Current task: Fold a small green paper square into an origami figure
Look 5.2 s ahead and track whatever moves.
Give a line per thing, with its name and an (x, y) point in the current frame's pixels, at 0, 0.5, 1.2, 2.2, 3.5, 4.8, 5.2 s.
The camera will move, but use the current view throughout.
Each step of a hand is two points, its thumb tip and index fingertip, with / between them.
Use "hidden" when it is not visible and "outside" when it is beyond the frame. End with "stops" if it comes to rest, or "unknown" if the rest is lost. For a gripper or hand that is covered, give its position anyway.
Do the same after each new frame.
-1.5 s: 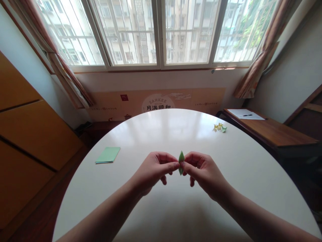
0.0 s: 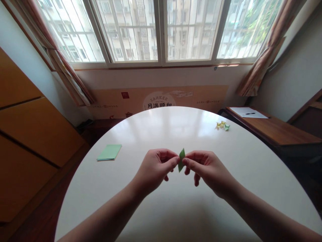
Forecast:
folded green origami paper: (182, 160) (182, 160) (182, 162) (185, 159) (183, 162) (181, 167) (182, 164)
left hand: (182, 160)/(182, 164) (182, 162)/(181, 165) (182, 161)/(181, 166) (182, 163)/(184, 170) (181, 165)/(179, 172) (178, 165)/(178, 169) (181, 160)/(180, 163)
right hand: (182, 161)/(177, 163) (182, 161)/(178, 163) (182, 162)/(181, 167) (183, 157)/(182, 163) (181, 160)/(181, 167) (179, 167)/(181, 174) (181, 162)/(182, 170)

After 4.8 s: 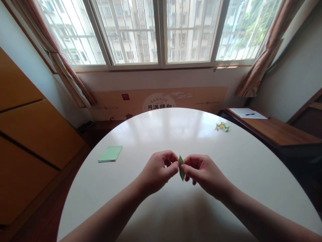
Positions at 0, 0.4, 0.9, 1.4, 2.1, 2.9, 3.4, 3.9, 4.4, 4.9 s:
folded green origami paper: (182, 167) (183, 164) (181, 167) (181, 160) (178, 160) (180, 156) (184, 158) (183, 161) (180, 163) (182, 160)
left hand: (179, 165)/(179, 169) (181, 160)/(180, 163) (180, 160)/(178, 165) (182, 161)/(179, 167) (181, 160)/(180, 165) (182, 159)/(181, 166) (184, 163)/(182, 170) (184, 165)/(183, 171) (182, 161)/(180, 167) (183, 161)/(183, 165)
right hand: (179, 168)/(181, 174) (181, 163)/(183, 170) (179, 166)/(181, 173) (181, 158)/(178, 163) (178, 164)/(178, 169) (181, 159)/(180, 166) (183, 158)/(184, 164) (183, 157)/(185, 162) (181, 160)/(180, 162) (182, 157)/(183, 161)

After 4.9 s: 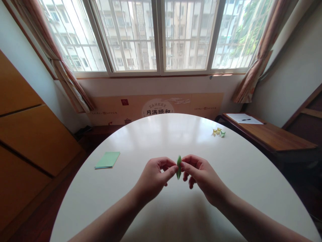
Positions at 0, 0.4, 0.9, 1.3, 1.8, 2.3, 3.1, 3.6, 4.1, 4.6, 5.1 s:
folded green origami paper: (179, 167) (175, 161) (179, 162) (181, 161) (179, 161) (180, 161) (179, 161) (179, 162) stops
left hand: (180, 168)/(179, 172) (173, 163)/(174, 166) (176, 167)/(178, 167) (176, 166)/(179, 167) (176, 168)/(179, 168) (176, 168)/(179, 167) (176, 167)/(179, 168) (178, 167)/(179, 165) (174, 166)/(179, 164) (172, 166)/(177, 167) (174, 168)/(175, 170)

